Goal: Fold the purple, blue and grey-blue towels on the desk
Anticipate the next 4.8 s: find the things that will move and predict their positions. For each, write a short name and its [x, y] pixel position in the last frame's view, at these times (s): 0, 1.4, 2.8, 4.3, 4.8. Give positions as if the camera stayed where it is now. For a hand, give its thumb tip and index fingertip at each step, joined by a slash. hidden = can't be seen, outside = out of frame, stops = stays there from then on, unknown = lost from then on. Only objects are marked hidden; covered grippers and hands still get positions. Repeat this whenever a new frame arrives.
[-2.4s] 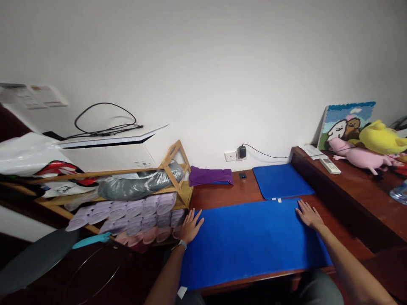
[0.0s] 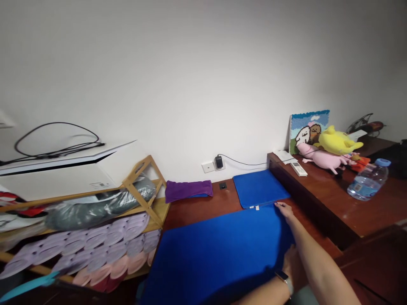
blue towel: [223, 250] [189, 281] [159, 278] [207, 275] [213, 266]
left hand: [308, 263]/[313, 260] outside [117, 289]/[130, 281] [178, 224]/[180, 223] [199, 249]/[201, 235]
right hand: [276, 202]/[277, 204] [167, 242]/[163, 241] [204, 222]/[206, 217] [233, 207]/[233, 205] [226, 251]/[226, 237]

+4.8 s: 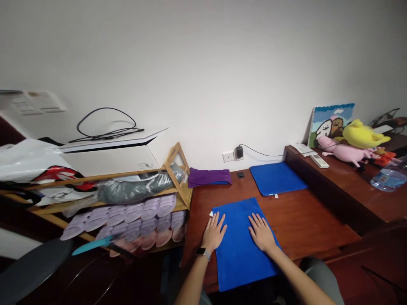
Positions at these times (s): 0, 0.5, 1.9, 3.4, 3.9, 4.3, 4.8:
blue towel: [239, 241] [239, 241] [239, 241] [248, 234] [248, 235] [242, 233] [243, 229]
left hand: [225, 225]/[224, 215] [239, 214]/[238, 205] [227, 212]/[224, 203] [227, 261]/[224, 256] [234, 245]/[235, 231] [237, 266]/[242, 257] [227, 268]/[228, 256]
right hand: [250, 228]/[248, 217] [243, 212]/[243, 203] [248, 205]/[250, 197] [267, 257]/[260, 239] [258, 248]/[252, 233] [262, 243]/[259, 235] [278, 247]/[268, 243]

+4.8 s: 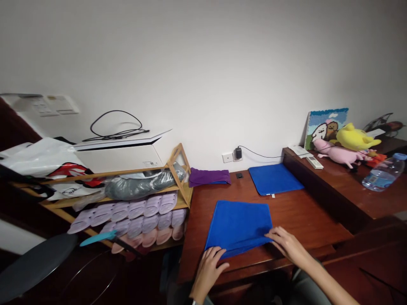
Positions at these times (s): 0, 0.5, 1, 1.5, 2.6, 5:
blue towel: [240, 225] [241, 224] [230, 194] [239, 222] [238, 231] [238, 231]
left hand: [224, 261]/[226, 250] [204, 217]/[205, 217] [195, 185]/[194, 184] [209, 254]/[214, 252] [244, 214]/[244, 205] unknown
right hand: [272, 241]/[263, 238] [276, 204]/[273, 203] [270, 175]/[266, 174] [276, 240]/[272, 241] [251, 209]/[253, 200] [259, 219]/[256, 215]

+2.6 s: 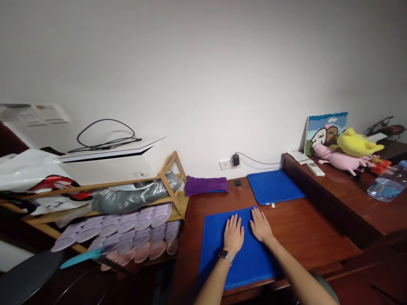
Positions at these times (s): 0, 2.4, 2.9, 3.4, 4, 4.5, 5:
right hand: [250, 221]/[252, 211] [258, 233]/[256, 228] [260, 237]/[258, 232] unknown

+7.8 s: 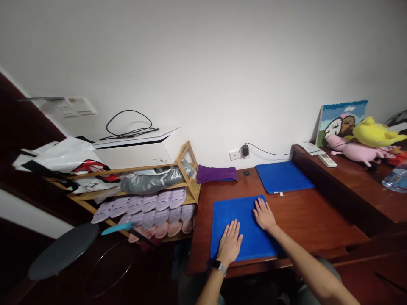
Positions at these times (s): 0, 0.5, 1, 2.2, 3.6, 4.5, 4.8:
blue towel: [245, 227] [245, 227] [245, 227] [245, 227] [281, 247] [285, 162] [283, 170]
left hand: [242, 236]/[241, 222] [223, 242]/[221, 227] [256, 229]/[255, 216] [217, 214]/[215, 205] [228, 222]/[233, 222] [265, 175]/[267, 177] [266, 190]/[269, 191]
right hand: [254, 212]/[256, 203] [259, 236]/[259, 222] [260, 235]/[259, 221] [255, 205]/[255, 198] [345, 230]/[330, 217] [311, 171]/[307, 168] [308, 186]/[305, 183]

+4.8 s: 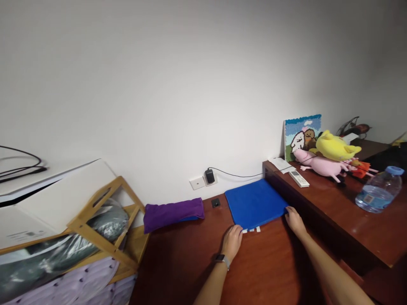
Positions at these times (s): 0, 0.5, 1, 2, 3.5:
blue towel: [256, 204] [245, 219] stops
purple towel: [174, 213] [174, 213] [172, 218] [157, 300] hidden
left hand: [240, 231]/[245, 230] [185, 279]/[189, 269] [159, 298]/[166, 282] outside unknown
right hand: [288, 213]/[283, 208] [266, 250]/[262, 246] [200, 221]/[198, 219] [108, 235]/[115, 231] unknown

